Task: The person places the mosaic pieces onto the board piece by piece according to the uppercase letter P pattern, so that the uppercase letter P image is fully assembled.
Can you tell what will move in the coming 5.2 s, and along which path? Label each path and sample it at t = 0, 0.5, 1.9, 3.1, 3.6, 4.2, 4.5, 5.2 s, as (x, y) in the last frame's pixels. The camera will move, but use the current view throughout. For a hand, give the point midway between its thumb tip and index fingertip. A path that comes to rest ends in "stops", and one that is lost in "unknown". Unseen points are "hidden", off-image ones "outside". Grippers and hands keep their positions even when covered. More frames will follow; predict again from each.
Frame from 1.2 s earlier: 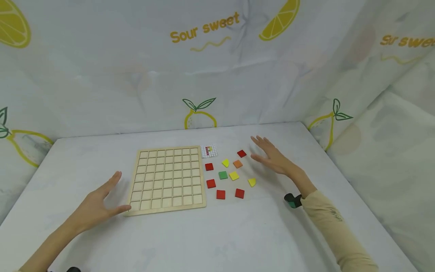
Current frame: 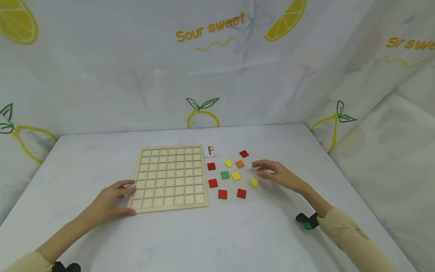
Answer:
yellow tile with cut corner: (254, 182) (254, 182) (252, 180) (256, 170) (254, 167) (247, 162) (241, 158) (226, 154)
right hand: (260, 170) (262, 175) (258, 181) (263, 171) (260, 168) (253, 163) (247, 159) (232, 155)

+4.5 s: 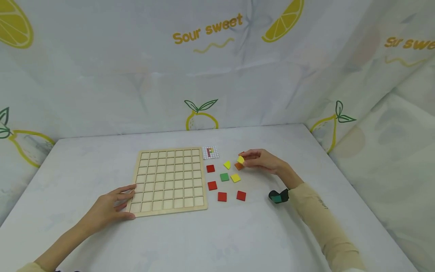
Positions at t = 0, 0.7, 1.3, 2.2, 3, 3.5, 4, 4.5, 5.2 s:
yellow tile with cut corner: (241, 159) (226, 156) (213, 153) (190, 153) (180, 157) stops
right hand: (247, 160) (231, 156) (219, 153) (196, 153) (185, 158) (185, 160) (184, 160) (194, 152) (237, 145)

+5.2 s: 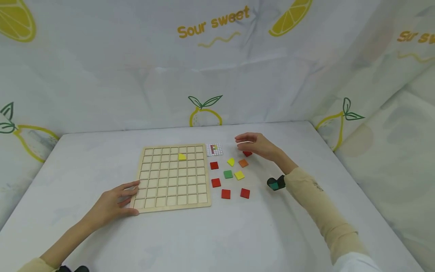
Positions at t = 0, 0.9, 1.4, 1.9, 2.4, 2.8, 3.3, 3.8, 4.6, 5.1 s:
orange square tile: (243, 163) (243, 163) (244, 166) (243, 166) (244, 164) (250, 158) (243, 160) (228, 158) (204, 153) (190, 151)
right hand: (242, 143) (248, 159) (250, 165) (251, 166) (252, 164) (258, 159) (252, 160) (236, 158) (212, 153) (198, 151)

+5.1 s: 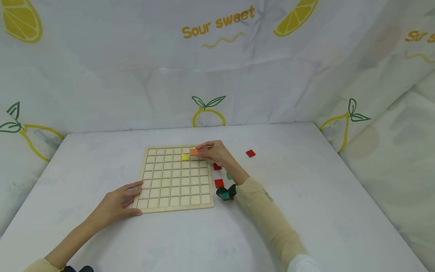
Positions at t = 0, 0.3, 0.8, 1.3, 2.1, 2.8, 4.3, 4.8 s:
orange square tile: (194, 152) (188, 153) (181, 155) (178, 156) stops
right hand: (201, 152) (195, 152) (187, 155) (184, 157) (185, 155) (210, 149) (257, 150) (256, 153)

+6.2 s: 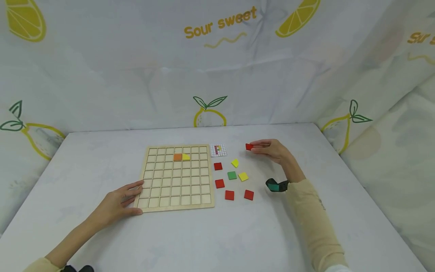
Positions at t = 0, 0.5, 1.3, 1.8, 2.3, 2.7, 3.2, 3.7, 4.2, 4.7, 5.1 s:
red square tile: (249, 147) (231, 148) (188, 152) (175, 154) (172, 156) (169, 157) stops
right hand: (258, 147) (238, 147) (195, 151) (180, 154) (176, 156) (175, 156) (174, 157) (192, 150) (223, 156) (225, 165) (225, 165)

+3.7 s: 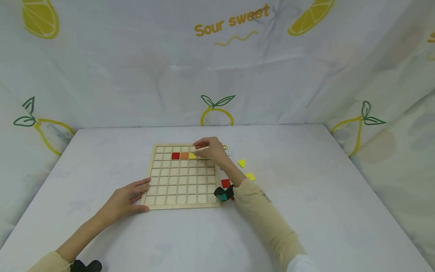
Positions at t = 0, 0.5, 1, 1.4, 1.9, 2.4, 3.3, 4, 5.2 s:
red square tile: (224, 166) (224, 166) (224, 166) (224, 166) (224, 166) (225, 166) (218, 163) (200, 164) (179, 163)
right hand: (199, 150) (230, 156) (232, 165) (232, 165) (231, 166) (230, 167) (223, 163) (206, 164) (185, 163)

